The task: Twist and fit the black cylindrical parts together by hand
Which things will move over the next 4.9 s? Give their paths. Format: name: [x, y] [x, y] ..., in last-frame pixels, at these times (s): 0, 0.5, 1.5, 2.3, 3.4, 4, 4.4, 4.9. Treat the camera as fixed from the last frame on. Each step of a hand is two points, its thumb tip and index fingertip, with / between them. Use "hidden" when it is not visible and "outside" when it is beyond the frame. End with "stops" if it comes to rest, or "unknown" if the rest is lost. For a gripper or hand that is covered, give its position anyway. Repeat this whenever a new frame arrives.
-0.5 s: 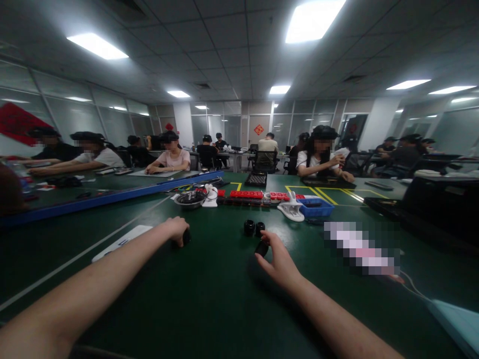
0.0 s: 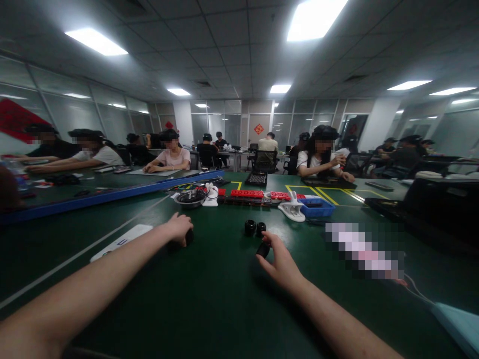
black round cap nut: [263, 249] [257, 266] [184, 226] hidden [186, 230] stops
black cylindrical fitting with cap: [250, 227] [250, 227] [250, 227] [250, 227] [257, 262] stops
left hand: [183, 247]/[191, 234] [240, 267]/[249, 261] [190, 228]/[187, 223] [210, 234]/[206, 211] [260, 274]/[260, 257] [259, 281]/[257, 260] stops
right hand: [262, 255]/[261, 233] [253, 271]/[253, 252] [252, 266]/[249, 246] [254, 260]/[249, 250] [255, 260]/[257, 246] [254, 268]/[250, 250] [255, 268]/[250, 251] [260, 264]/[253, 244]

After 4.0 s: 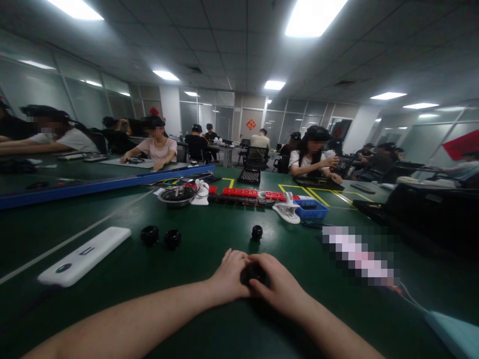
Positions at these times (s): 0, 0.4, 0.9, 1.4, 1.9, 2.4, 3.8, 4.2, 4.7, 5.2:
right hand: [253, 282]/[248, 260] [254, 282]/[248, 261] [260, 278]/[253, 253] [260, 283]/[251, 254] [256, 284]/[252, 251] [262, 282]/[249, 256] [257, 279]/[255, 252] [259, 278]/[256, 247] [263, 277]/[255, 249] [264, 283]/[252, 254]

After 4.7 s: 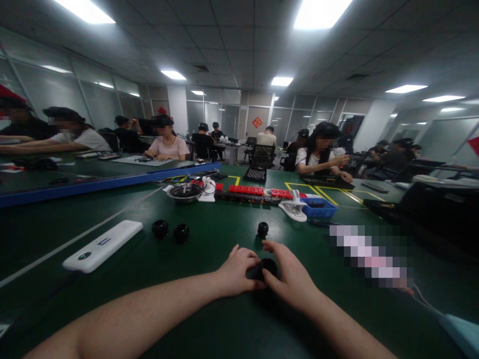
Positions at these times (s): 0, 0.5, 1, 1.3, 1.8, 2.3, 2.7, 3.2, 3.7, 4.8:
right hand: [268, 271]/[261, 244] [270, 278]/[258, 249] [267, 277]/[257, 249] [264, 271]/[260, 246] [263, 270]/[263, 246] [264, 269]/[262, 249] [269, 273]/[258, 249] [269, 274]/[258, 250] [269, 275]/[257, 252] [271, 280]/[253, 267]

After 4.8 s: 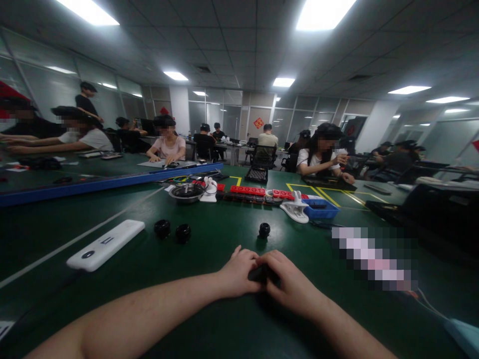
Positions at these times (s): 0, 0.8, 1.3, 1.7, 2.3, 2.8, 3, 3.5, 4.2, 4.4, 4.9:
right hand: [272, 281]/[255, 268] [268, 273]/[261, 257] [270, 277]/[260, 255] [270, 276]/[262, 250] [270, 277]/[260, 248] [268, 274]/[262, 249] [271, 277]/[260, 252] [268, 278]/[258, 254] [264, 278]/[262, 249] [269, 277]/[260, 252] [267, 274]/[262, 249]

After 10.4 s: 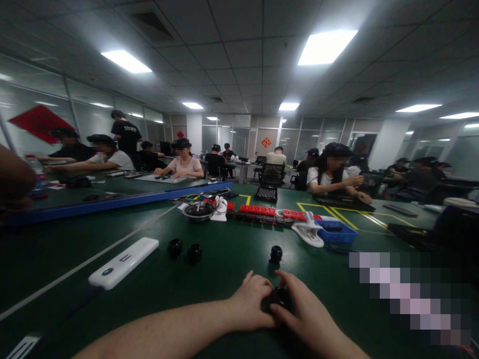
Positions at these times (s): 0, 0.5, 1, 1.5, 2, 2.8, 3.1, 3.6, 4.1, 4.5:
right hand: [280, 307]/[274, 274] [281, 305]/[275, 273] [278, 314]/[276, 274] [279, 312]/[280, 274] [276, 319]/[278, 275] [280, 319]/[276, 282] [279, 311]/[281, 275] [280, 314]/[280, 275] stops

